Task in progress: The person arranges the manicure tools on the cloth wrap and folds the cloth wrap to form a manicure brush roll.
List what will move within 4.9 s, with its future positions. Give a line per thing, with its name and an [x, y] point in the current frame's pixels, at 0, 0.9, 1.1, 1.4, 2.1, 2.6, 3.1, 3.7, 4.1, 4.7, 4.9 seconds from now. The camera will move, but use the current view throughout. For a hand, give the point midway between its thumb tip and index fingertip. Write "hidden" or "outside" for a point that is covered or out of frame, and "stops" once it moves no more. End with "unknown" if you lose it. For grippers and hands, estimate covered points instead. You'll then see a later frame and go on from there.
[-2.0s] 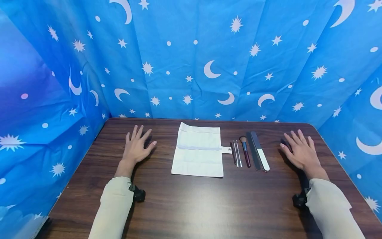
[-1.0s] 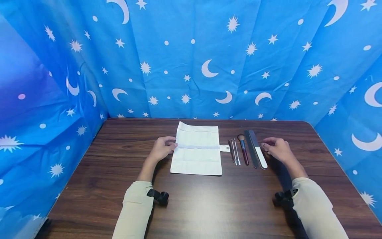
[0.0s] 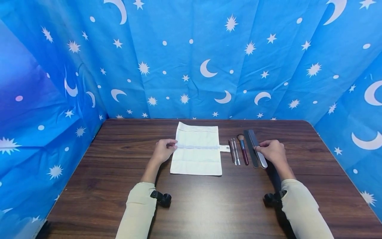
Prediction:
gray and white nail buffer: [258, 148] [257, 141] [254, 140] [245, 135] [227, 130] [211, 129] [201, 129] [194, 128] [193, 129] [189, 132] [189, 132]
right hand: [260, 147] [259, 138] [255, 136] [247, 131] [231, 126] [214, 127] [204, 127] [199, 127] [197, 128] [194, 131] [193, 131]

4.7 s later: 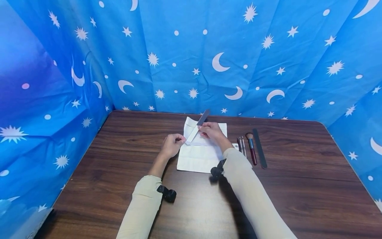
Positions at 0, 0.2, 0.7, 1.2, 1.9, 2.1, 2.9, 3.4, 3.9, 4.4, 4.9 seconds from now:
gray and white nail buffer: [197, 128] [197, 128] [192, 133] [190, 137] stops
left hand: [187, 140] [187, 140] [188, 140] [187, 140] [187, 140] [187, 140] [187, 139] [187, 139] [184, 148] [186, 158] [185, 158]
right hand: [201, 127] [201, 128] [196, 133] [195, 137] [195, 126] stops

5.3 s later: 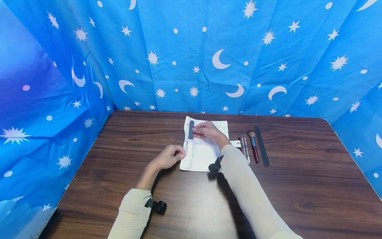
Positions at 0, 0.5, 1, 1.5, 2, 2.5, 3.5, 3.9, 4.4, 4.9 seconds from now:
black nail file: [262, 146] [262, 146] [262, 146] [262, 146] [262, 146] [262, 146] [266, 145] [266, 145] [261, 136] [242, 129]
left hand: [187, 156] [187, 157] [194, 145] [198, 143] stops
right hand: [196, 130] [195, 134] [197, 130] [225, 122] [262, 126] [265, 141] [265, 138] [265, 138] [261, 128] [243, 121]

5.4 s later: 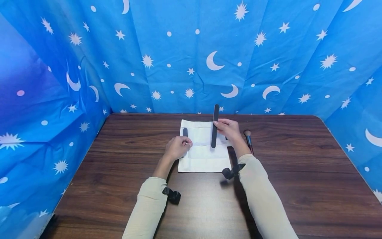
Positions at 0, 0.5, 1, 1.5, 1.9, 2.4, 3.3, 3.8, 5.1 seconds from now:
black nail file: [215, 126] [207, 125] [203, 127] [198, 135] [197, 139] [196, 138] [196, 140] [196, 144] [196, 144]
left hand: [194, 144] [194, 144] [194, 144] [194, 144] [194, 144] [194, 143] [194, 144] [194, 144] [206, 143]
right hand: [218, 121] [212, 123] [208, 125] [203, 131] [202, 138] [201, 133] [200, 130] [200, 137] [225, 120]

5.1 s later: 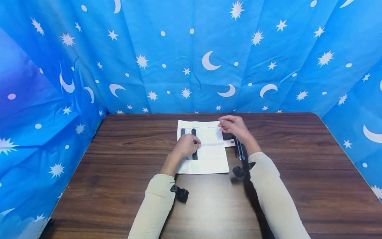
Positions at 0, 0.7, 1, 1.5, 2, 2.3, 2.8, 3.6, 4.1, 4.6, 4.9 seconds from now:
red-handled brush: [248, 146] [248, 146] [247, 147] [247, 146] [244, 141] [235, 138] [213, 133] [204, 135] [202, 139] [202, 144] [202, 146]
right hand: [223, 121] [252, 139] [248, 142] [249, 141] [246, 136] [240, 132] [217, 127] [208, 130] [205, 133] [205, 138] [205, 141]

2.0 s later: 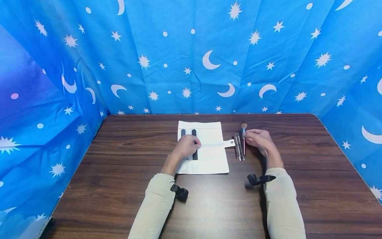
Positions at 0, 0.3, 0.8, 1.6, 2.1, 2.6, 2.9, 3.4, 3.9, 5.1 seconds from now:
red-handled brush: [244, 139] [236, 137] [214, 132] [205, 134] [203, 138] [203, 143] [203, 145] stops
right hand: [246, 134] [240, 130] [217, 126] [209, 129] [206, 132] [206, 137] [206, 140] [208, 139] [237, 129] [247, 141]

